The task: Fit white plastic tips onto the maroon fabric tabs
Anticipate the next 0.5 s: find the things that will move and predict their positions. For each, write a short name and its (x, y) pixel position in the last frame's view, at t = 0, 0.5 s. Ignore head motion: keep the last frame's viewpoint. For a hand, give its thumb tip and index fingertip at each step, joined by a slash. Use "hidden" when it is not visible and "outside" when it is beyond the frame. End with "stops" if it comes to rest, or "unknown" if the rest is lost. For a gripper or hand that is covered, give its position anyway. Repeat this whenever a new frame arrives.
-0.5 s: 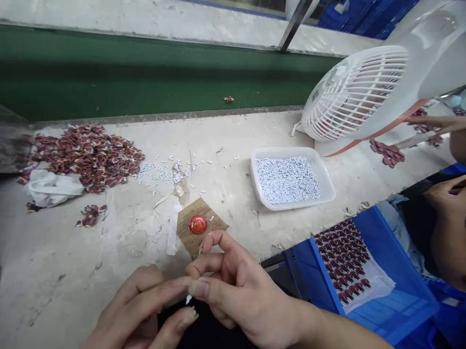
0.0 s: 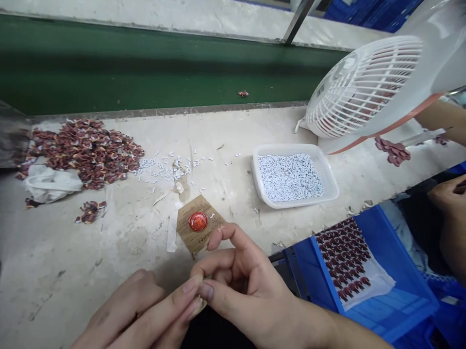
white plastic tip: (212, 272) (229, 253)
right hand: (180, 308)/(208, 256) (211, 268)/(208, 258)

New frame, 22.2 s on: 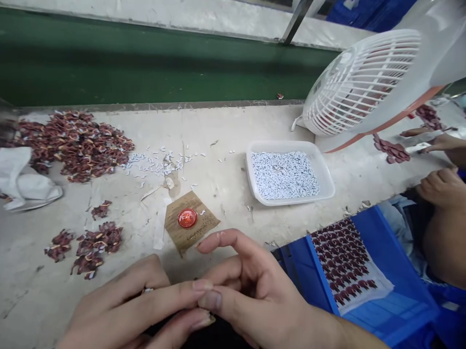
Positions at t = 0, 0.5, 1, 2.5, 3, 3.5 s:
white plastic tip: hidden hidden (207, 275) (183, 311) (180, 310) hidden
right hand: (190, 329)/(194, 258) (192, 341)/(197, 261) (204, 279)/(216, 244) (186, 312)/(229, 289) (183, 311)/(224, 293) (289, 169)/(287, 167)

